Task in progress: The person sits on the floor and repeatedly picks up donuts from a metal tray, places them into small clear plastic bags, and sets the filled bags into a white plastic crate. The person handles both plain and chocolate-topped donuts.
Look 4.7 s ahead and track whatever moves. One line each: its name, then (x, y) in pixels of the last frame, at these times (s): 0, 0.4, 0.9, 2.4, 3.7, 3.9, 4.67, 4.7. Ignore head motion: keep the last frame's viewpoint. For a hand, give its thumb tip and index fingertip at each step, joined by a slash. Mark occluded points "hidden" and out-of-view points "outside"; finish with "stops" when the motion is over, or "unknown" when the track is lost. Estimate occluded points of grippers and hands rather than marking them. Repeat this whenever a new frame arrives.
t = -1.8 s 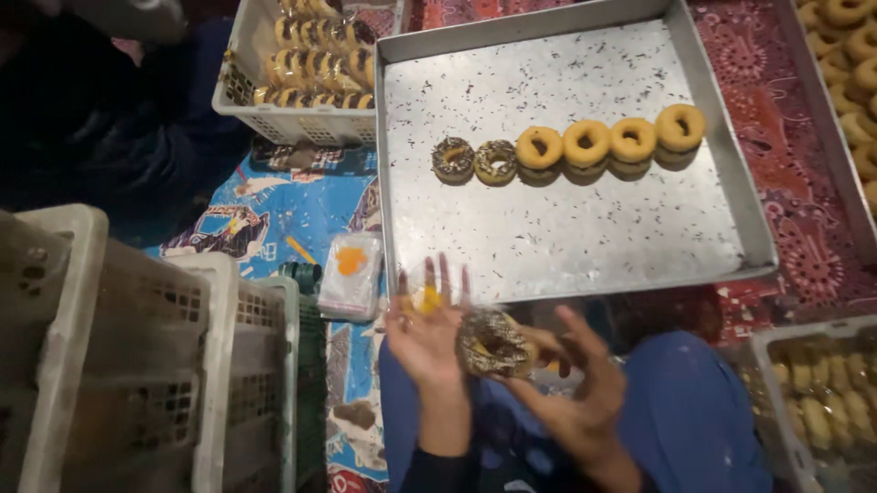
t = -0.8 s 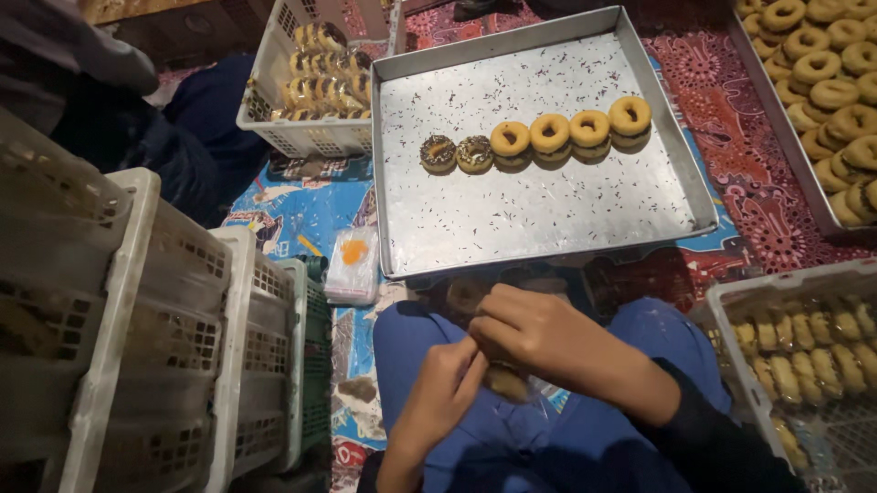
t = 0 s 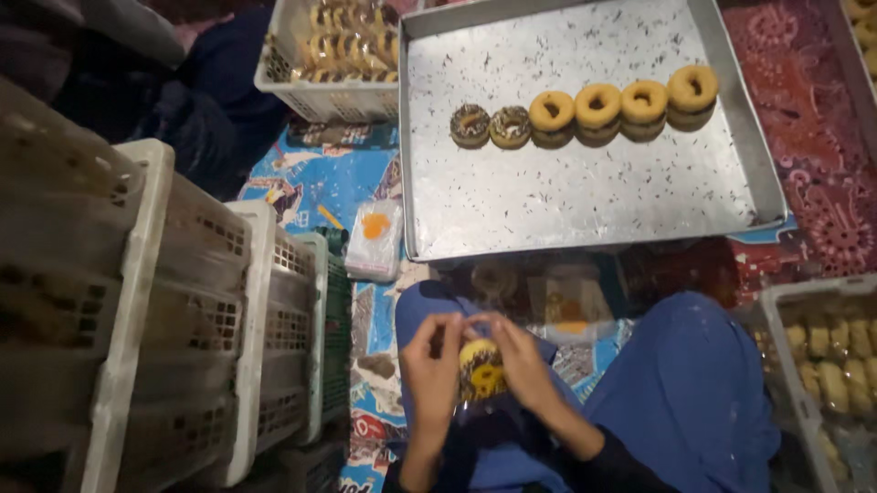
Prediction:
chocolate sprinkle donut: (481, 371) (462, 353) hidden hidden hidden hidden hidden hidden
chocolate sprinkle donut: (470, 125) (470, 125) (470, 125) (470, 125) (496, 275) (517, 264) (479, 272) (479, 273)
small clear plastic bag: (481, 373) (465, 355) hidden hidden hidden hidden hidden hidden
small clear plastic bag: hidden hidden hidden (621, 252) (452, 256) (460, 262) (482, 274) (482, 275)
left hand: (452, 316)/(459, 319) (440, 335)/(433, 340) (468, 286)/(461, 279) (577, 317)/(562, 274) (416, 266)/(443, 240) (425, 270)/(442, 252) (490, 286)/(484, 227) (490, 285)/(485, 229)
right hand: (491, 317)/(476, 317) (489, 346)/(484, 359) (544, 274)/(550, 243) (555, 289)/(568, 237) (499, 305)/(520, 251) (525, 307)/(545, 261) (514, 317)/(527, 261) (515, 318)/(527, 265)

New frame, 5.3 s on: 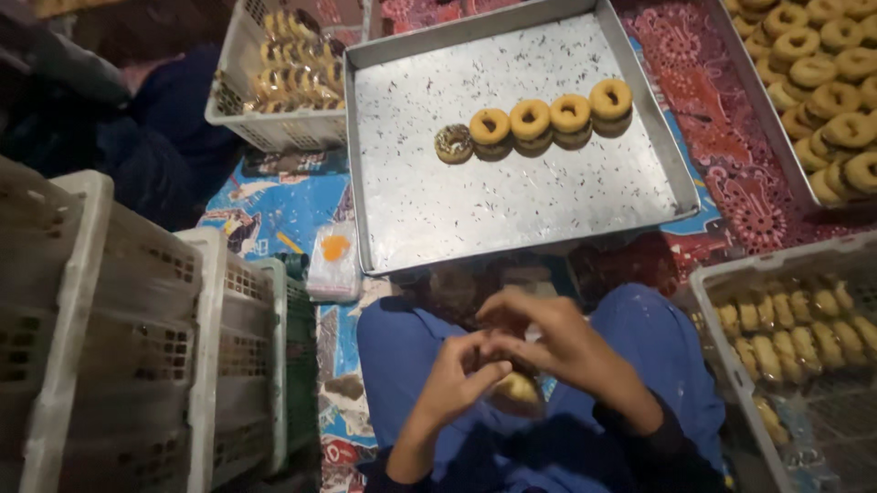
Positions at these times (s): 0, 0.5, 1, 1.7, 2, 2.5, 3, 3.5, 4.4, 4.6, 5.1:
chocolate sprinkle donut: hidden hidden hidden hidden hidden hidden hidden hidden (589, 352) (581, 351) (855, 452)
chocolate sprinkle donut: (514, 388) (497, 395) (445, 318) (410, 334) (397, 364) (509, 326) (529, 331) (541, 343) (619, 323) (618, 331) outside
small clear plastic bag: (514, 388) (502, 400) (440, 326) (415, 334) (403, 373) hidden hidden hidden hidden hidden hidden
left hand: (500, 353)/(513, 340) (497, 362)/(500, 357) (422, 343)/(384, 306) (381, 317)/(381, 320) (377, 375)/(375, 379) (442, 317)/(432, 311) (451, 307)/(449, 287) (457, 306)/(445, 294) (588, 360)/(569, 317) (587, 355)/(575, 330) (457, 317)/(466, 320)
right hand: (495, 351)/(488, 324) (501, 360)/(496, 337) (465, 362)/(475, 290) (447, 309)/(443, 312) (453, 369)/(456, 366) (503, 337)/(506, 315) (522, 356)/(524, 324) (533, 360)/(540, 331) (644, 331)/(613, 308) (592, 356)/(605, 320) (871, 441)/outside

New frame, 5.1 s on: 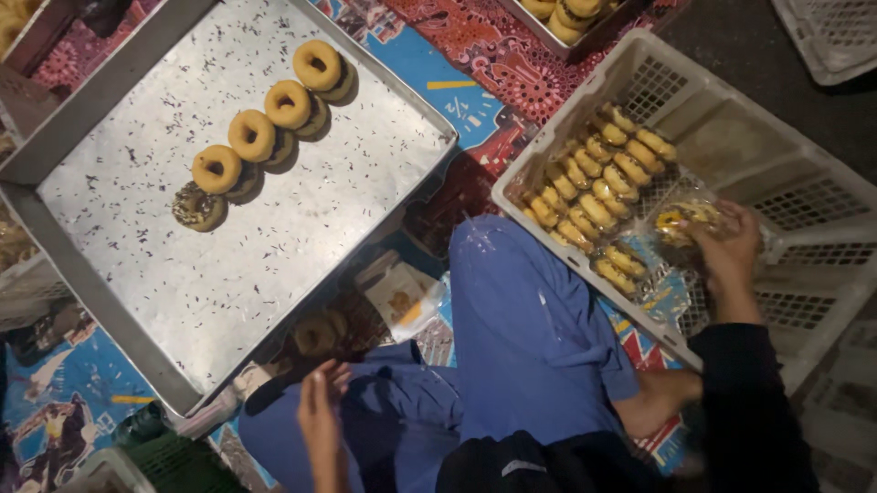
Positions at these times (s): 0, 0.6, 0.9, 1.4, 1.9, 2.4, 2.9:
chocolate sprinkle donut: (681, 230) (583, 283) (520, 319) (501, 322) (480, 326) (479, 325) (484, 341)
chocolate sprinkle donut: (692, 218) (579, 271) (520, 308) (498, 303) (483, 313) (478, 302) (476, 319)
bagged chocolate sprinkle donut: hidden hidden hidden (475, 339) (475, 341) (478, 343) (490, 364)
left hand: (317, 371)/(333, 359) (343, 325)/(309, 326) (353, 323)/(328, 329) (439, 326)/(444, 294) (466, 331)/(452, 304) (428, 329)/(433, 306) (460, 350)/(438, 285)
right hand: (685, 215)/(716, 194) (600, 270)/(590, 248) (532, 305)/(525, 278) (520, 309)/(516, 286) (489, 331)/(497, 302) (493, 359)/(478, 323) (483, 384)/(489, 291)

